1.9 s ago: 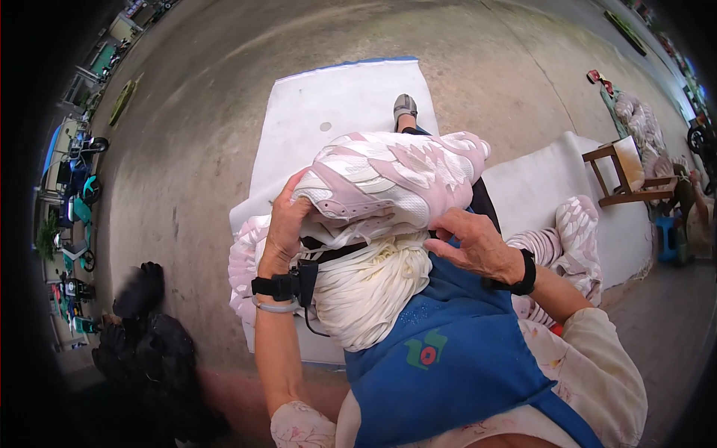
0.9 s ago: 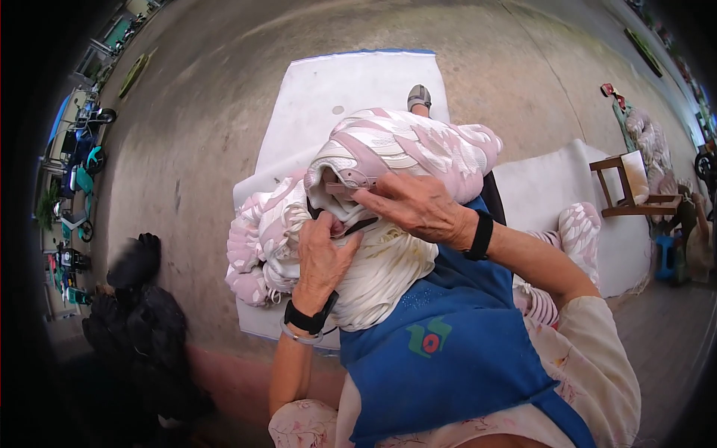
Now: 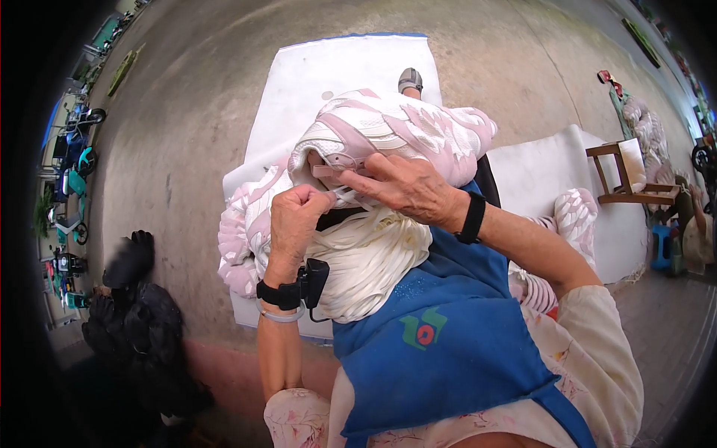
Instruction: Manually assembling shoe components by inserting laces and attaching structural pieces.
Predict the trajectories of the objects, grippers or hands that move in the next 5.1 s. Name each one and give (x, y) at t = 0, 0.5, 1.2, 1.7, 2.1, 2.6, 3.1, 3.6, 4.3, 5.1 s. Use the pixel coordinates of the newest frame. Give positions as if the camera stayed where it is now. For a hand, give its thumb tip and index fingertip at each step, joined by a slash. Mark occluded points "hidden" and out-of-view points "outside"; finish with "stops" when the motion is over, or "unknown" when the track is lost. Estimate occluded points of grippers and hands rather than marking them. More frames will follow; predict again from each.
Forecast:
stack of pink and white shoe uppers: (387, 140) (396, 141) (388, 143) (366, 124) (343, 127) (328, 137) (332, 148) (277, 120) (358, 152) (286, 139)
left hand: (332, 199)/(327, 211) (310, 189)/(276, 137) (301, 121)/(311, 114) (272, 121)/(286, 122) (245, 159)/(262, 164) (246, 178)/(261, 182) (263, 194)/(277, 198) (215, 209)/(229, 208) (249, 179)/(278, 180) (196, 175)/(215, 177)
right hand: (369, 191)/(341, 175) (422, 206)/(417, 192) (439, 180)/(436, 163) (427, 129)/(422, 123) (397, 95)/(393, 106) (393, 95)/(392, 108) (372, 115)/(368, 129) (317, 59)/(311, 74) (428, 123)/(409, 122) (344, 93)/(337, 99)

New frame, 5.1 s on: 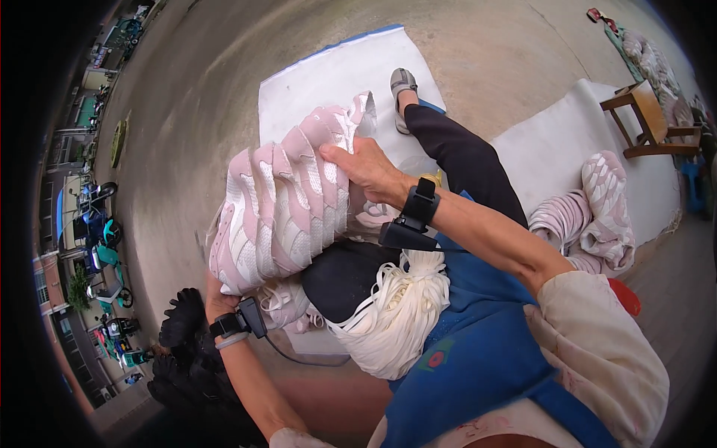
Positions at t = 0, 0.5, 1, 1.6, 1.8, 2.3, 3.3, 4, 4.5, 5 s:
stack of pink and white shoe uppers: (286, 202) (321, 234) (319, 252) (297, 230) (303, 222) (300, 223) (293, 225) stops
white tying lace: hidden hidden hidden hidden hidden (336, 243) (330, 243) (325, 244) (332, 241) (321, 239)
left hand: (216, 254)/(234, 247) (279, 271)/(290, 271) (294, 303)/(299, 299) (297, 243)/(295, 223) (308, 245)/(307, 228) (315, 251)/(313, 248) (315, 245)/(311, 244) (312, 238)/(313, 236) (315, 241)/(316, 241) (310, 237)/(309, 220)
right hand: (322, 148)/(318, 151) (326, 185)/(336, 193) (302, 223)/(311, 226) (303, 242)/(315, 246) (325, 231)/(320, 231) (343, 266)/(348, 250) (341, 253)/(343, 242) (335, 243)/(338, 247) (343, 236)/(346, 239) (332, 241)/(333, 238)

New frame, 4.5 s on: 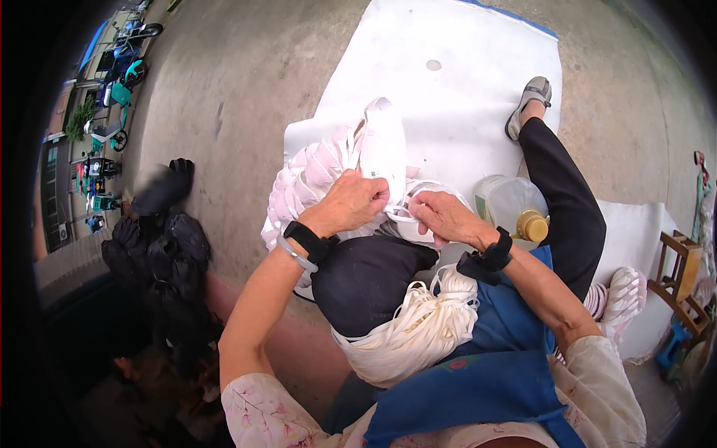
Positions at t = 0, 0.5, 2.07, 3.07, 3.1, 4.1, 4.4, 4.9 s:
white tying lace: (399, 212) (386, 201) (407, 173) hidden hidden (418, 187) (425, 182) (430, 186)
left hand: (380, 201)/(380, 200) (377, 193)/(386, 173) (415, 193)/(414, 195) (406, 187)/(408, 189) (408, 185)/(411, 188) (411, 191)/(408, 186) (413, 186)/(405, 181) (421, 186)/(413, 180)
right hand: (416, 215)/(413, 216) (396, 210)/(399, 206) (378, 190)/(380, 195) (407, 186)/(394, 162) (406, 191)/(393, 165) (420, 191)/(428, 200) (426, 169)/(422, 188) (432, 176)/(430, 187)

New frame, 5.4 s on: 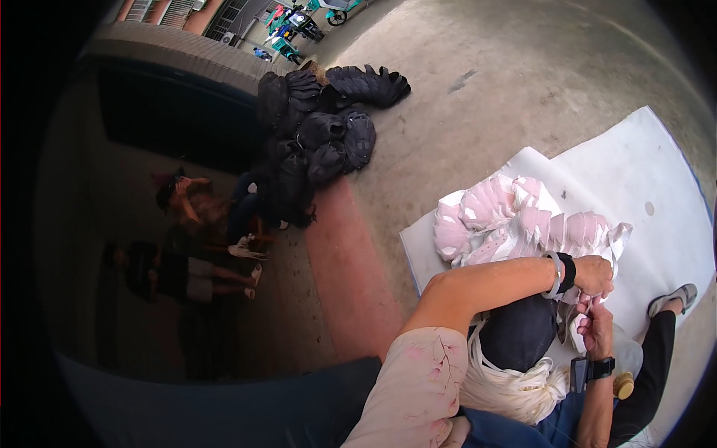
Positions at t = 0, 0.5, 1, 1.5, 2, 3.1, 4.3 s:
white tying lace: (592, 300) (596, 288) (596, 270) (586, 301) (599, 277) (607, 280) (609, 276)
left hand: (605, 291)/(599, 296) (592, 282)/(581, 276) (594, 288)/(577, 289) (590, 281)/(589, 279) (594, 288)/(593, 279) (593, 287)/(598, 277) (585, 294)/(584, 289)
right hand: (597, 297)/(586, 301) (611, 285)/(596, 286) (596, 281)/(594, 273) (600, 318)/(590, 322) (592, 287)/(585, 287) (601, 288)/(597, 284) (610, 277)/(608, 276)

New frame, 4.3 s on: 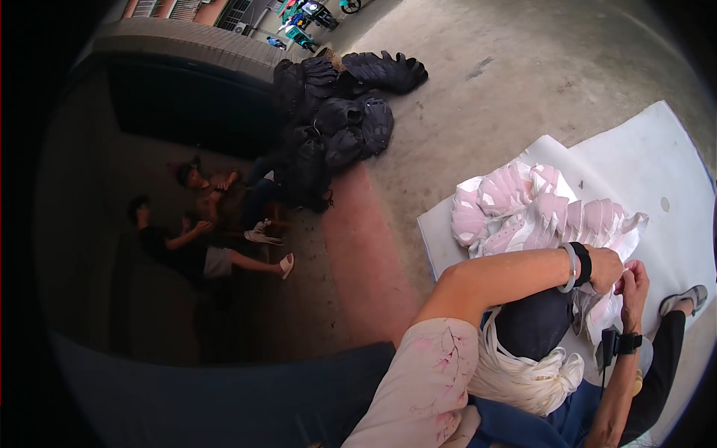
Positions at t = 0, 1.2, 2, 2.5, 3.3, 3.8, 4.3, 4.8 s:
stack of pink and white shoe uppers: (583, 226) (583, 226) (580, 230) (580, 243) (555, 237) (558, 233) (566, 233) (570, 239)
white tying lace: (625, 270) (606, 277) (602, 288) hidden hidden hidden hidden hidden
left hand: (601, 286)/(600, 281) (590, 279)/(589, 278) (585, 279)/(592, 282) (585, 243)/(581, 244) (510, 244)/(494, 228) (503, 265)/(500, 237) (513, 258)/(517, 234) (517, 288)/(521, 244)
right hand: (626, 270)/(624, 270) (617, 272)/(610, 268) (641, 279)/(639, 273) (614, 252)/(596, 274) (596, 256)/(587, 279) (614, 242)/(598, 248) (609, 246)/(606, 241) (608, 255)/(602, 247)

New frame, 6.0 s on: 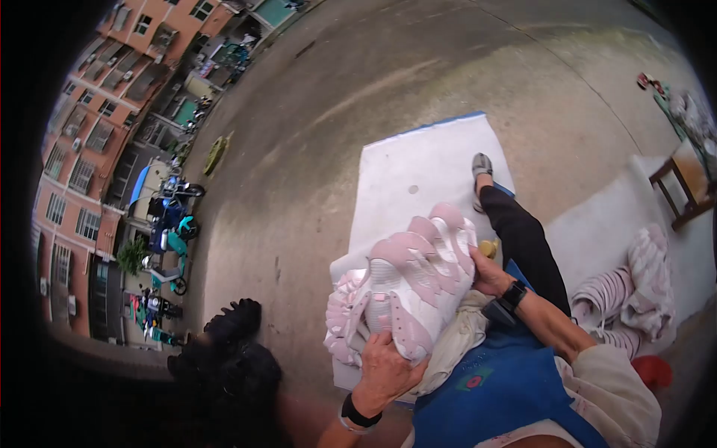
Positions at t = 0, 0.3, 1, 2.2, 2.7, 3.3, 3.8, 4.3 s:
stack of pink and white shoe uppers: (420, 286) (435, 270) (457, 249) (474, 257) (479, 252) (483, 255) (472, 254) (469, 251)
left hand: (429, 357)/(421, 345) (438, 344)/(432, 331) (470, 316)/(442, 313) (442, 301)/(442, 295) (457, 270)/(448, 230) (468, 290)/(456, 249) (450, 273)/(442, 246) (451, 294)/(451, 247)
right hand: (462, 246)/(446, 251) (478, 243)/(458, 247) (488, 230)/(486, 239) (447, 268)/(434, 237) (463, 256)/(474, 240) (490, 275)/(493, 253) (496, 269)/(499, 263) (476, 274)/(486, 253)

